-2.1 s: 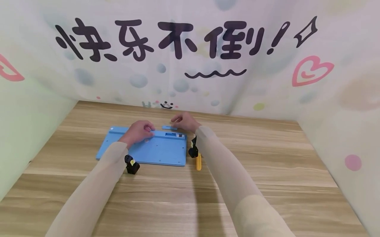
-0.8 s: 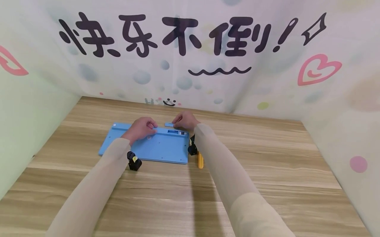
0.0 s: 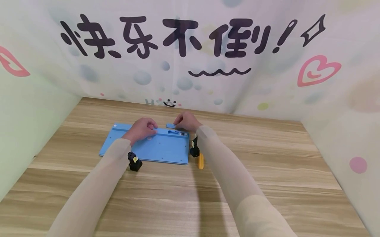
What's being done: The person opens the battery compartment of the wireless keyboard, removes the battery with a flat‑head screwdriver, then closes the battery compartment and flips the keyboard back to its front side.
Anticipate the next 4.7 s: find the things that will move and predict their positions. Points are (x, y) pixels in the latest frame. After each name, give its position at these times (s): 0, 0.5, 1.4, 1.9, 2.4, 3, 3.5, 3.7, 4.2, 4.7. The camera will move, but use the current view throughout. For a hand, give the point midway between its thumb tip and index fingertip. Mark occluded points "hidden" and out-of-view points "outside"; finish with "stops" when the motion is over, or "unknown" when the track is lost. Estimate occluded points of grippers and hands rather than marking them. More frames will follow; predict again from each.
small blue battery cover: (172, 126) (173, 126) (173, 131) (174, 132) (174, 132) (174, 132) (176, 132) stops

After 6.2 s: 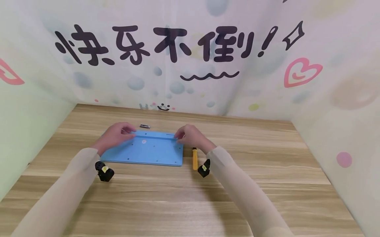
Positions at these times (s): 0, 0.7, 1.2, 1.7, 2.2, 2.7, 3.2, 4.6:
blue wireless keyboard with white keys: (142, 147) (142, 147) (141, 147) (141, 147) (142, 145) (143, 142) (145, 140) (140, 132)
small blue battery cover: (171, 136) (171, 136) (171, 136) (171, 136) (172, 134) (174, 130) (177, 126) (175, 122)
left hand: (135, 133) (107, 140) (107, 141) (111, 141) (110, 140) (107, 136) (106, 135) (98, 113)
right hand: (175, 141) (175, 147) (176, 147) (175, 147) (176, 145) (178, 141) (181, 137) (179, 134)

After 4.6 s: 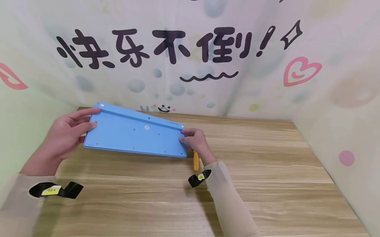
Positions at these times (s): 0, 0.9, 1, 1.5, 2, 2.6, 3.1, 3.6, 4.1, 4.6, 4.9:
blue wireless keyboard with white keys: (141, 133) (135, 127) (135, 126) (135, 126) (136, 124) (140, 119) (141, 115) (141, 112) (141, 110) (147, 107) (148, 105)
left hand: (99, 116) (94, 104) (94, 104) (94, 104) (100, 103) (104, 96) (104, 93) (112, 91) (118, 91) (129, 85) (132, 82)
right hand: (180, 135) (168, 138) (166, 139) (146, 144) (137, 142) (144, 133) (145, 128) (146, 126) (153, 124) (162, 121) (161, 122)

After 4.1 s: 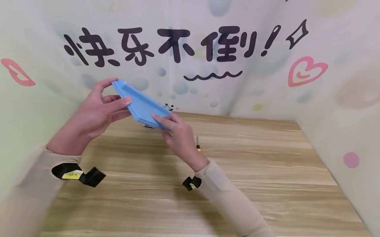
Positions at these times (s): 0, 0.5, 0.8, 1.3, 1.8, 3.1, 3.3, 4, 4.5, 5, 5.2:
blue wireless keyboard with white keys: (145, 108) (151, 105) (153, 103) (159, 113) (162, 116) (174, 101) (174, 101) (176, 101) (174, 106) (171, 114) (167, 119)
left hand: (123, 89) (134, 83) (137, 80) (147, 76) (151, 82) (145, 124) (145, 127) (148, 131) (146, 133) (137, 135) (132, 137)
right hand: (157, 122) (166, 119) (165, 120) (168, 120) (172, 120) (186, 107) (185, 107) (187, 107) (192, 101) (201, 99) (199, 102)

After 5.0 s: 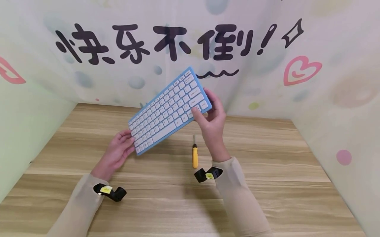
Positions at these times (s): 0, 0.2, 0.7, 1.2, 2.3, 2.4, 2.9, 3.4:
blue wireless keyboard with white keys: (167, 113) (164, 118) (152, 130) (145, 134) (141, 143) stops
left hand: (133, 135) (127, 136) (111, 136) (101, 133) (104, 136) stops
right hand: (199, 98) (196, 101) (191, 110) (187, 122) (182, 138) (182, 139) (181, 142) (182, 143)

